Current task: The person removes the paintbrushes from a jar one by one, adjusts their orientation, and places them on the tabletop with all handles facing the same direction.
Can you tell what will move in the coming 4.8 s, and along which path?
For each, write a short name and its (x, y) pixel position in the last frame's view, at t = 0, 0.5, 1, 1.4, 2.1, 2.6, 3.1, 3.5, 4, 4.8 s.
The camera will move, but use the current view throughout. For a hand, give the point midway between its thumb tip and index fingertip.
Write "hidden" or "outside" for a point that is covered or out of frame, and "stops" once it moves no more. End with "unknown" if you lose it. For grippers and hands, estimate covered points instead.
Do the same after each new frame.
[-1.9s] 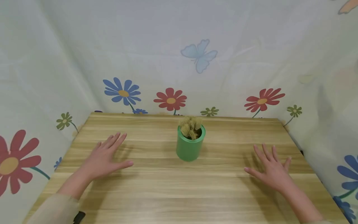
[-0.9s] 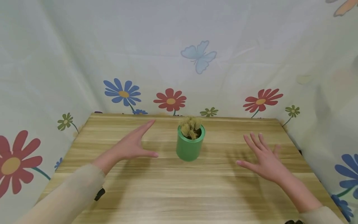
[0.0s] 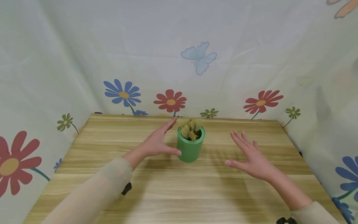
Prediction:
orange-handled paintbrush: hidden hidden hidden hidden hidden hidden hidden (197, 129) (198, 127) (208, 115)
left hand: (176, 134) (179, 133) (181, 135) stops
right hand: (224, 146) (222, 144) (217, 142) (211, 137) (202, 130) (198, 123) (194, 123) (194, 123) (196, 119) (215, 96)

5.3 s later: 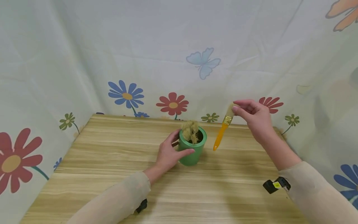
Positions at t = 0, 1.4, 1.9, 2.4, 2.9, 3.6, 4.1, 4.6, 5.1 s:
orange-handled paintbrush: (223, 128) (210, 178) (207, 189) (198, 195) (192, 197) stops
right hand: (227, 106) (206, 151) (201, 161) (194, 166) (190, 167) (191, 167) (194, 168) (198, 166) (207, 149)

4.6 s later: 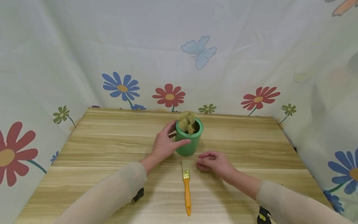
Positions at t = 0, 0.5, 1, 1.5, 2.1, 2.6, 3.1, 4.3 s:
right hand: (195, 158) (204, 141) (201, 129) (196, 121) (191, 117) (188, 117) (187, 117) (193, 119)

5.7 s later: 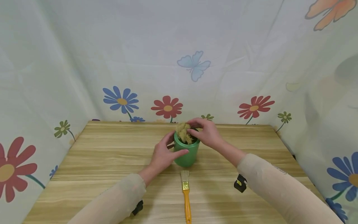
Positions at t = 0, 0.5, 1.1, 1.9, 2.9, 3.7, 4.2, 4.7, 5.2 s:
orange-handled paintbrush: hidden hidden hidden (191, 131) (192, 131) (198, 124) (207, 121) (212, 138) (208, 166)
right hand: (183, 127) (183, 127) (185, 126) (187, 125) (188, 125) (199, 109) (214, 101) (216, 118) (207, 142)

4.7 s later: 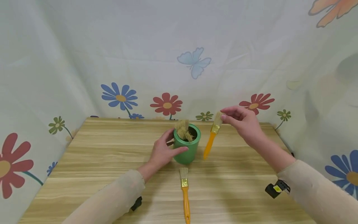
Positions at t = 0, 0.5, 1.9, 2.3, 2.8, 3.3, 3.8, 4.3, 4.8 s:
orange-handled paintbrush: (213, 136) (208, 163) (201, 194) stops
right hand: (217, 115) (207, 139) (194, 165) (195, 166) (195, 166) (199, 161) (204, 143) (202, 130) (192, 132)

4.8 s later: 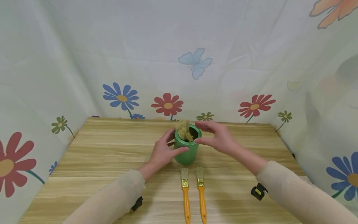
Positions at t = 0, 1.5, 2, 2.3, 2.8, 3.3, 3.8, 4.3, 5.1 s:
orange-handled paintbrush: hidden (195, 131) (197, 125) (201, 119) (212, 121) (221, 131) (222, 151) (219, 169) (219, 186)
right hand: (192, 132) (191, 122) (199, 109) (207, 102) (220, 101) (227, 112) (221, 129) (213, 145) (210, 157)

